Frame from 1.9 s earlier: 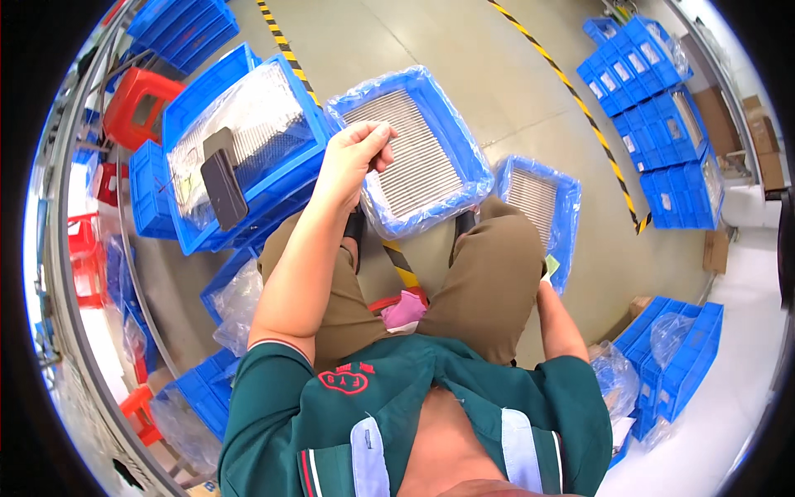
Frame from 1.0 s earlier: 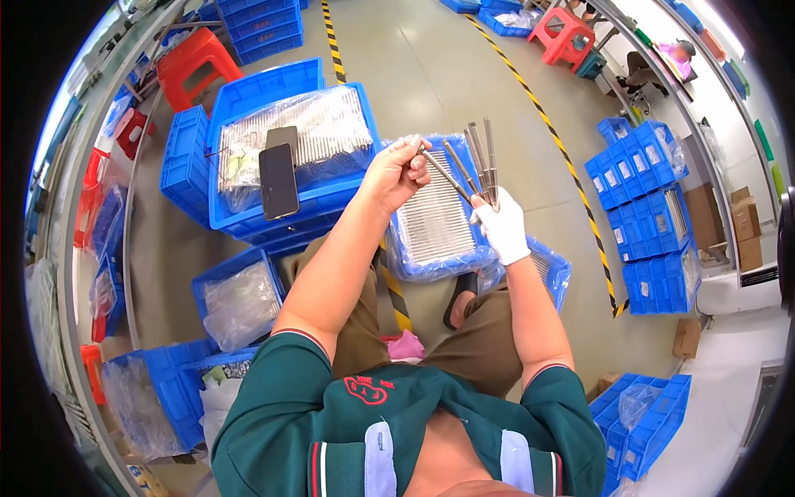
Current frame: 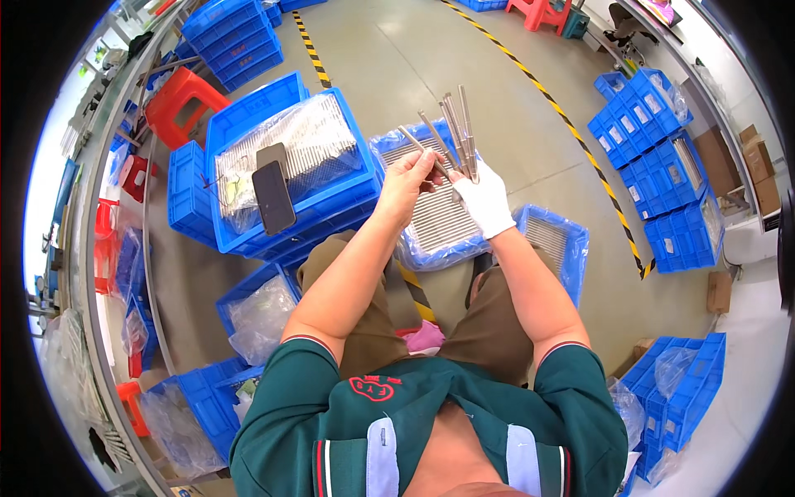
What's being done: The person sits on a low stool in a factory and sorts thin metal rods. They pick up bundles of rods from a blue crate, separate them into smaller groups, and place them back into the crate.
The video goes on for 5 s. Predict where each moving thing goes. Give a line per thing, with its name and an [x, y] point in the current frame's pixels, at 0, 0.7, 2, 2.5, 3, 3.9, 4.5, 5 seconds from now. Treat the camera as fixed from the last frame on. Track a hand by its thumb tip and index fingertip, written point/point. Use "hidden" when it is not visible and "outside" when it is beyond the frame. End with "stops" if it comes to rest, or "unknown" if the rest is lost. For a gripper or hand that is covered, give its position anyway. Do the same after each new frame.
bundle of thin metal rods: [457, 147] [450, 145] [508, 135] [478, 144] [453, 147] [460, 147] [486, 143] [538, 141]
left hand: [429, 153]/[441, 162] [429, 154]/[436, 163] [474, 202]/[474, 217] [456, 173]/[468, 191] [393, 130]/[403, 144] [444, 156]/[449, 169] [449, 167]/[452, 185] [468, 198]/[469, 215]
right hand: [452, 175]/[455, 174] [448, 177]/[452, 170] [486, 135]/[492, 141] [462, 153]/[466, 164] [455, 171]/[453, 176] [454, 170]/[457, 172] [471, 150]/[472, 163] [526, 126]/[524, 136]

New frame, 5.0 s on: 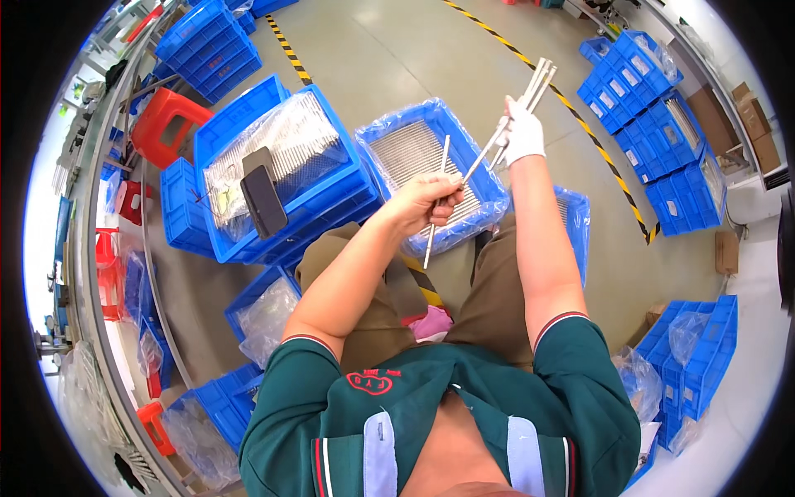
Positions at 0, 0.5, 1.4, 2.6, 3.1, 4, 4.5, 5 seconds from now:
bundle of thin metal rods: [522, 112] [435, 140] [414, 153] [452, 163] [461, 163] [403, 157] [426, 163] [416, 161]
left hand: [455, 178]/[458, 195] [442, 170]/[451, 184] [373, 122]/[391, 129] [458, 168]/[453, 182] [437, 152]/[445, 172] [392, 126]/[405, 136] [429, 144]/[434, 158] [413, 134]/[424, 139]
right hand: [508, 97]/[507, 108] [429, 143]/[436, 153] [441, 166]/[441, 166] [449, 131]/[452, 143] [482, 114]/[482, 129] [444, 159]/[443, 161] [441, 149]/[434, 157] [445, 163]/[446, 167]

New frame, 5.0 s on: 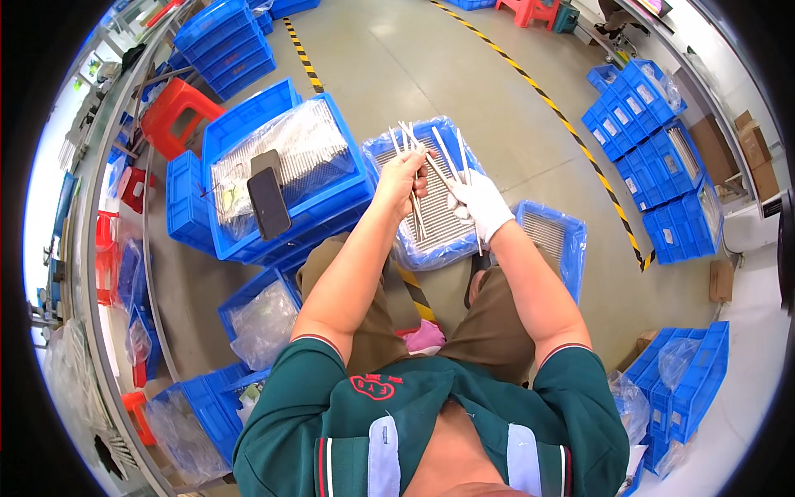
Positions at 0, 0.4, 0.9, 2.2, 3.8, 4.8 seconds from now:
bundle of thin metal rods: [422, 176] [424, 176] [429, 175] [436, 215] [397, 175] [431, 190]
left hand: [422, 150]/[432, 156] [427, 153]/[437, 164] [440, 162]/[445, 174] [447, 187]/[446, 202] [385, 135]/[400, 144] [446, 175]/[449, 187]
right hand: [450, 181]/[450, 185] [448, 181]/[450, 183] [444, 180]/[446, 183] [522, 126]/[518, 139] [445, 186]/[441, 181] [461, 154]/[457, 165]

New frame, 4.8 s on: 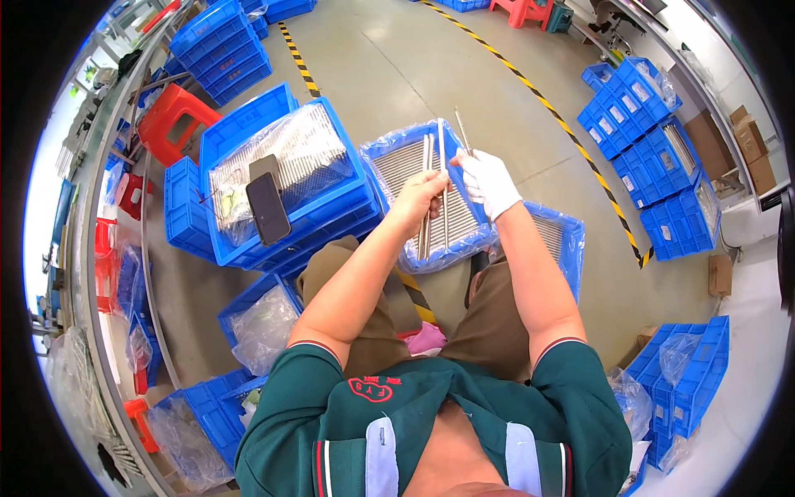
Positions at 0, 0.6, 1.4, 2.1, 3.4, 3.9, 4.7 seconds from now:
bundle of thin metal rods: [430, 193] [442, 203] [393, 173] [412, 184] [440, 198] [422, 183] [470, 161]
left hand: [445, 177]/[448, 189] [446, 176]/[457, 188] [384, 138]/[396, 147] [415, 150]/[428, 157] [443, 171]/[453, 182] [426, 158]/[437, 166] [394, 141]/[406, 152]
right hand: [459, 156]/[456, 167] [475, 149]/[475, 162] [451, 183]/[440, 172] [443, 184]/[435, 168] [459, 161]/[458, 173] [446, 164]/[436, 177] [481, 180]/[489, 177]

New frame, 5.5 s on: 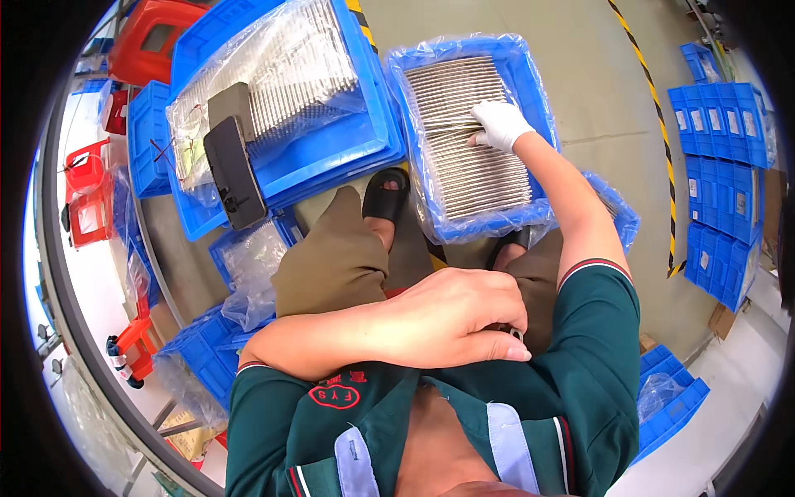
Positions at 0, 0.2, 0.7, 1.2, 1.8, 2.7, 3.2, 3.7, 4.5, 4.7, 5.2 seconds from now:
bundle of thin metal rods: hidden hidden hidden hidden hidden hidden [532, 282] [536, 280] [548, 281] [563, 277] [627, 257]
small metal ring gauge: [511, 332] [510, 328] [508, 326] [504, 324] [515, 303] [527, 279] [536, 274] [531, 274] hidden hidden hidden
left hand: [516, 354]/[511, 333] [515, 352]/[510, 331] [512, 348]/[507, 327] [503, 345]/[502, 325] [514, 340]/[510, 327] [532, 281]/[522, 280] [547, 280]/[525, 277] [538, 281]/[522, 276] [529, 271]/[515, 272] [514, 209]/[500, 216] [475, 115]/[480, 138]
right hand: [473, 140]/[481, 120] [470, 134]/[477, 116] [461, 118]/[462, 114] [452, 118]/[453, 117] [494, 91]/[509, 100] [589, 263]/[592, 258] [563, 289]/[569, 289] [555, 293]/[559, 294] [543, 298]/[545, 295] [550, 302]/[553, 300] [622, 281]/[608, 290]

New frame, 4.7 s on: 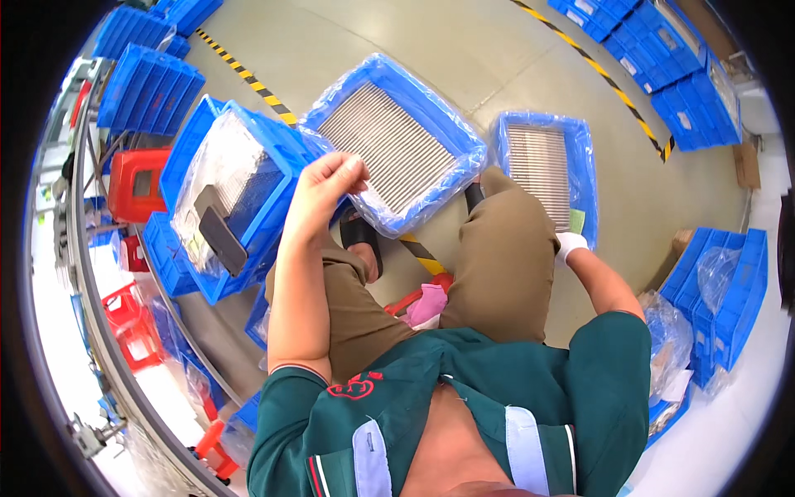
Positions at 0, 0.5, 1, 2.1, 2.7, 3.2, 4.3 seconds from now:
bundle of thin metal rods: [547, 217] [558, 149] [371, 90] [369, 93] [398, 49] [478, 28] [362, 106]
left hand: [356, 160]/[364, 172] [301, 127]/[318, 136] [250, 128]/[271, 125] [339, 122]/[356, 128] [370, 143]/[381, 158] [412, 187]/[413, 214] [254, 127]/[274, 121]
right hand: [549, 247]/[554, 245] [564, 171]/[561, 189] [378, 133]/[390, 142] [376, 129]/[380, 125] [380, 82]/[379, 94] [452, 25]/[457, 41] [374, 143]/[379, 142]

